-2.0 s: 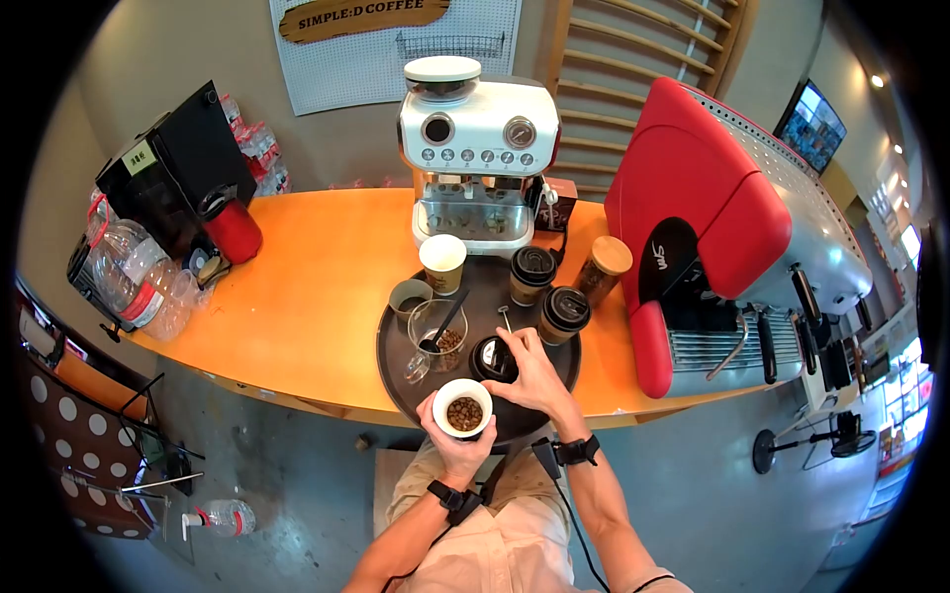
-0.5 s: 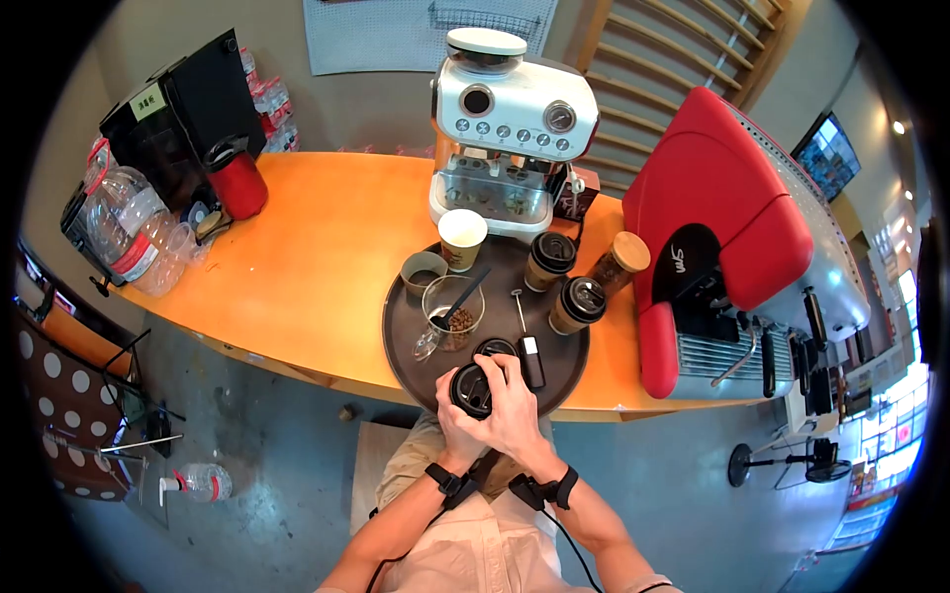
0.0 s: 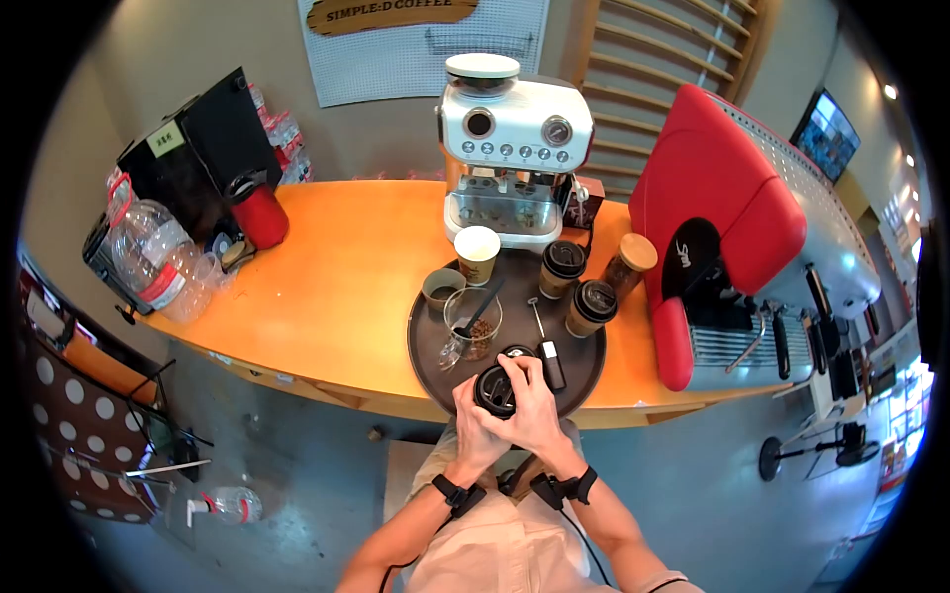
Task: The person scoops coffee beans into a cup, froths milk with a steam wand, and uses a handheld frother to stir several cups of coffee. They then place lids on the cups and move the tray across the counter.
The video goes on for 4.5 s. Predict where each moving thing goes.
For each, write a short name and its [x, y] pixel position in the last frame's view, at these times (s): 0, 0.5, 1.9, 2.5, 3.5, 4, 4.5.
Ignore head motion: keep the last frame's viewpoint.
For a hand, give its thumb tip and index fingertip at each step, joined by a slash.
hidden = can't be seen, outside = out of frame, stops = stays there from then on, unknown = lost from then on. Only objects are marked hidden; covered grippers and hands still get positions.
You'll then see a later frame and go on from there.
brown paper cup with white inside: [494, 400] [493, 397] [503, 376] [505, 411] [518, 309] [523, 315] [523, 315]
black plastic cup lid: [497, 390] [499, 389] [528, 371] [525, 407] [524, 292] stops
cardboard cup sleeve: [442, 288] [444, 287] [493, 404] [491, 415] [516, 316] [520, 322] [520, 322]
left hand: [516, 408]/[477, 372] [431, 300]/[433, 284] [509, 409]/[469, 383] [516, 420]/[481, 377] [468, 352]/[434, 335] [452, 348]/[442, 339] [442, 275]/[400, 255]
right hand: [477, 407]/[504, 352] [479, 405]/[506, 355] [503, 384]/[534, 330] [500, 424]/[523, 369] [505, 294]/[538, 266] [536, 318]/[556, 295] [577, 391]/[580, 381]

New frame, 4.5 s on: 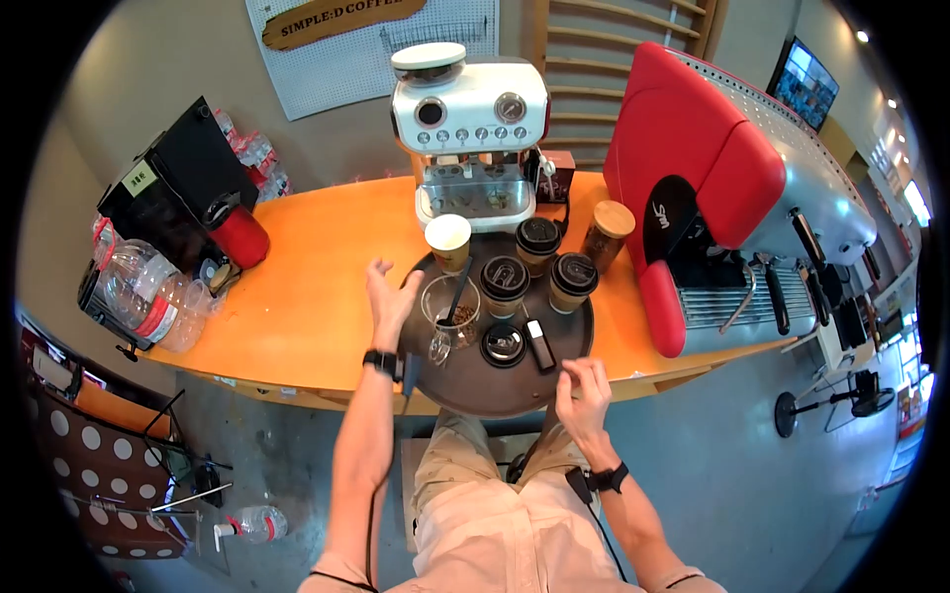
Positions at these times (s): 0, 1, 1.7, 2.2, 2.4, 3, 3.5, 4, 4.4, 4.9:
brown paper cup with white inside: [448, 242] [356, 310] [704, 349] [712, 341] [712, 342] [711, 340] [709, 343] [545, 380] [494, 369] [497, 378]
black handheld milk frother: [539, 342] [539, 342] [539, 342] [539, 342] [539, 342] [539, 342] [539, 342] [539, 342] [538, 342] [574, 356]
left hand: [418, 268]/[375, 255] [391, 294]/[322, 275] [714, 370]/[689, 334] [729, 360]/[699, 327] [729, 361]/[696, 326] [720, 357]/[694, 324] [716, 362]/[692, 327] [573, 383]/[526, 351] [523, 373]/[458, 346] [529, 380]/[464, 352]
right hand: [565, 369]/[566, 358] [826, 341]/[853, 358] [806, 240]/[807, 265] [799, 245]/[795, 259] [806, 249]/[793, 266] [818, 222]/[799, 240] [840, 217]/[823, 245] [803, 284]/[780, 282] [534, 358]/[555, 334] [566, 367]/[586, 346]

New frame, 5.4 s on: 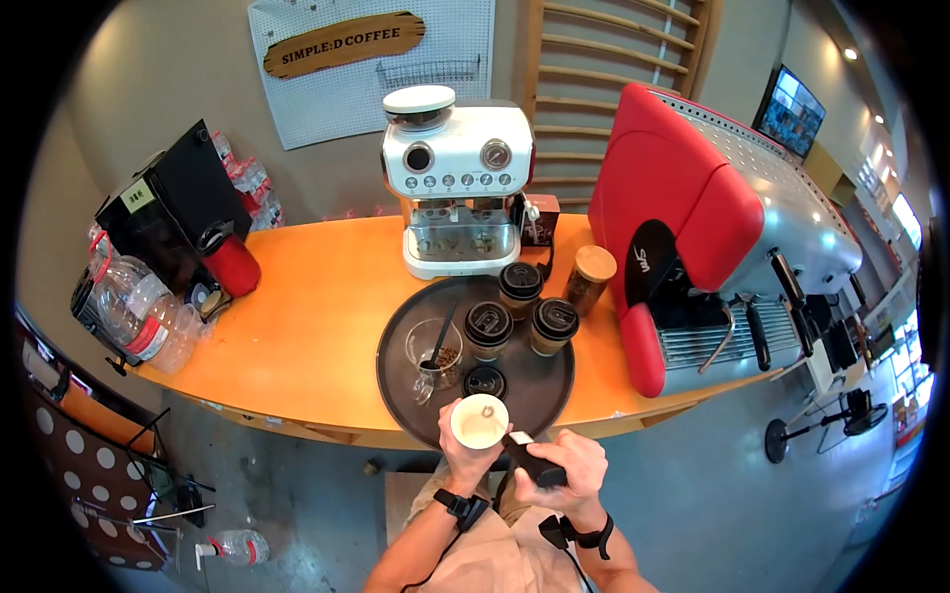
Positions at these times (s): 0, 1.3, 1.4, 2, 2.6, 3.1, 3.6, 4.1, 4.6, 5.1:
brown paper cup with white inside: [479, 423] [480, 425] [480, 426] [483, 424] [460, 423] [455, 423] [455, 423] [443, 397] [441, 404] [441, 404]
black handheld milk frother: [531, 458] [560, 407] [551, 405] [529, 403] hidden hidden [528, 395] stops
clear glass pitcher with handle: [435, 350] [435, 350] [435, 350] [435, 350] [435, 350] [435, 350] [407, 339] [364, 371] [392, 379] [405, 381]
black coffee scoop: [439, 339] [439, 339] [439, 339] [439, 339] [439, 339] [439, 339] [419, 332] [379, 372] [403, 395] [413, 380]
left hand: [512, 422]/[460, 398] [511, 424]/[462, 400] [512, 425]/[462, 400] [513, 426]/[467, 399] [490, 419]/[441, 400] [409, 401]/[383, 383] [397, 364]/[407, 373] [343, 406]/[355, 416] [368, 411]/[363, 416] [375, 408]/[362, 411]
right hand: [512, 461]/[534, 439] [554, 412]/[570, 402] [546, 414]/[562, 404] [527, 413]/[541, 392] [500, 386]/[512, 361] [445, 316]/[452, 283] [445, 322]/[452, 283] [436, 424]/[446, 361] [431, 395]/[427, 387] [449, 426]/[446, 410]

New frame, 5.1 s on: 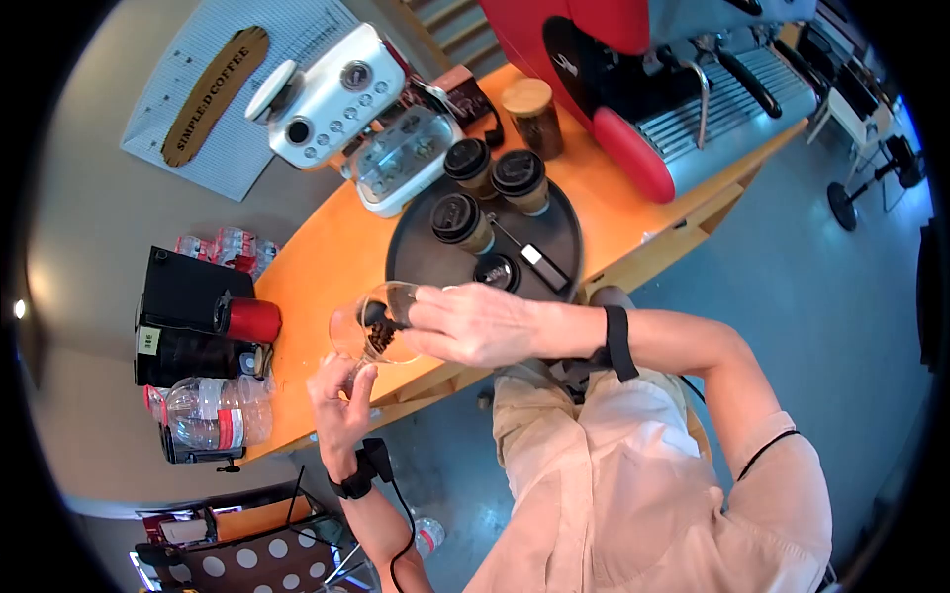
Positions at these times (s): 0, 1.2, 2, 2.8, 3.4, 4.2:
brown paper cup with white inside: [455, 320] [455, 320] [455, 320] [459, 317] [481, 319] [564, 281]
clear glass pitcher with handle: [377, 325] [402, 312] [394, 250] [414, 248] stops
black coffee scoop: [392, 317] [446, 320] [399, 251] [423, 245] stops
left hand: [374, 363]/[366, 373] [420, 356]/[410, 371] [385, 279]/[398, 284] [443, 332]/[403, 309] [502, 313]/[450, 303] [609, 280]/[525, 244]
right hand: [437, 344]/[423, 330] [504, 327]/[495, 317] [393, 253]/[398, 244] [512, 286]/[505, 246] [537, 264]/[540, 235] [564, 271]/[559, 244]

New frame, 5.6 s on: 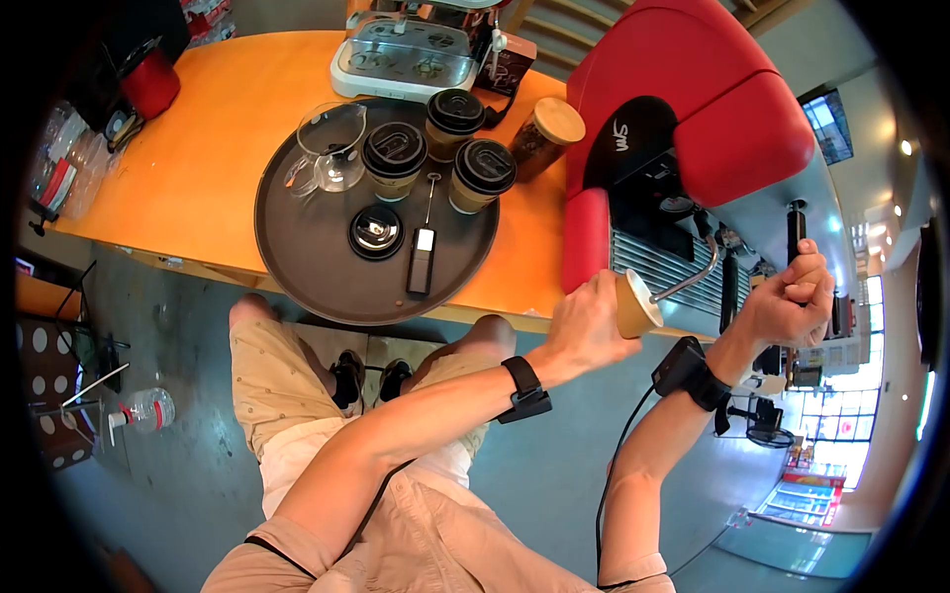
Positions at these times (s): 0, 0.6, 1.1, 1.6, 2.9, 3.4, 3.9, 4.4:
brown paper cup with white inside: [635, 304] [636, 303] [500, 329] [359, 267] [346, 274] [347, 277] [332, 265] [326, 272]
black handheld milk frother: [422, 258] [422, 258] [426, 254] [431, 250] [368, 286] [440, 295] [449, 281] hidden
left hand: [629, 333]/[612, 277] [626, 332]/[610, 279] [501, 363]/[471, 295] [373, 293]/[327, 236] [387, 294]/[349, 240] [381, 296]/[344, 247] [371, 276]/[310, 241] [360, 273]/[296, 244]
right hand: [828, 275]/[793, 296] [840, 268]/[802, 278] [668, 306]/[674, 296] [420, 259]/[448, 239] [348, 288]/[376, 277] [434, 277]/[440, 283] [441, 280]/[463, 264] [363, 245]/[391, 200]

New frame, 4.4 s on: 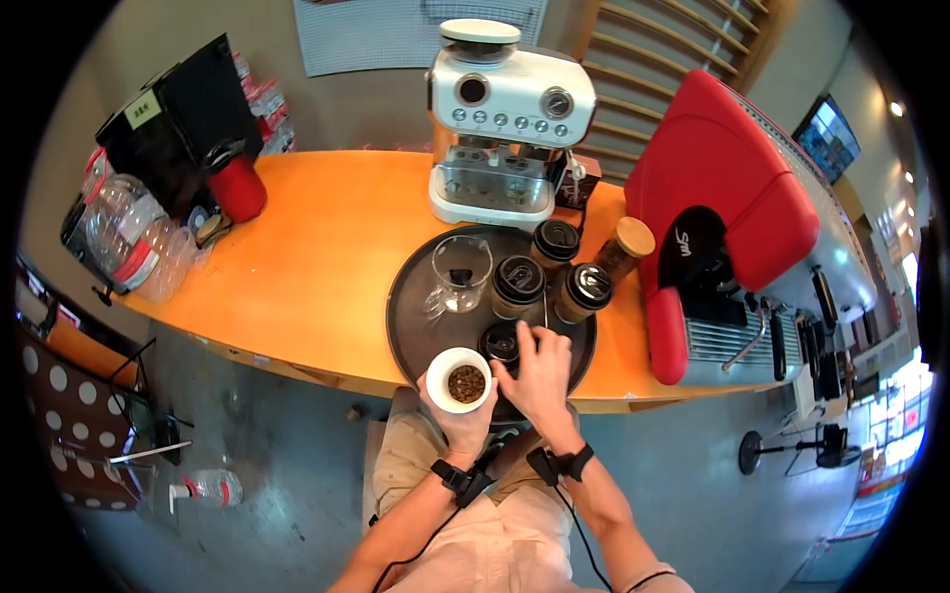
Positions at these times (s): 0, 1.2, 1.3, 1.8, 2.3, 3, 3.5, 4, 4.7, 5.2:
brown paper cup with white inside: [459, 381] [477, 381] [477, 381] [470, 377] [467, 377] [496, 362] [429, 345] [342, 321] hidden hidden
black plastic cup lid: [500, 344] [480, 371] [480, 372] [480, 371] [481, 371] [509, 352] [437, 335] [347, 311] hidden hidden
left hand: [499, 381]/[440, 360] [497, 377]/[455, 352] [498, 378]/[456, 351] [335, 342]/[323, 338] [330, 317]/[330, 335] [330, 324]/[328, 337] [330, 347]/[326, 354] [230, 410]/[233, 414] [269, 467]/[265, 468] [276, 460]/[274, 458]
right hand: [499, 358]/[522, 321] [457, 391]/[473, 339] [457, 390]/[473, 339] [458, 387]/[473, 336] [458, 387]/[472, 333] [487, 367]/[510, 318] [291, 348]/[305, 310] [248, 396]/[248, 390] [344, 430]/[349, 411] [334, 416]/[339, 417]

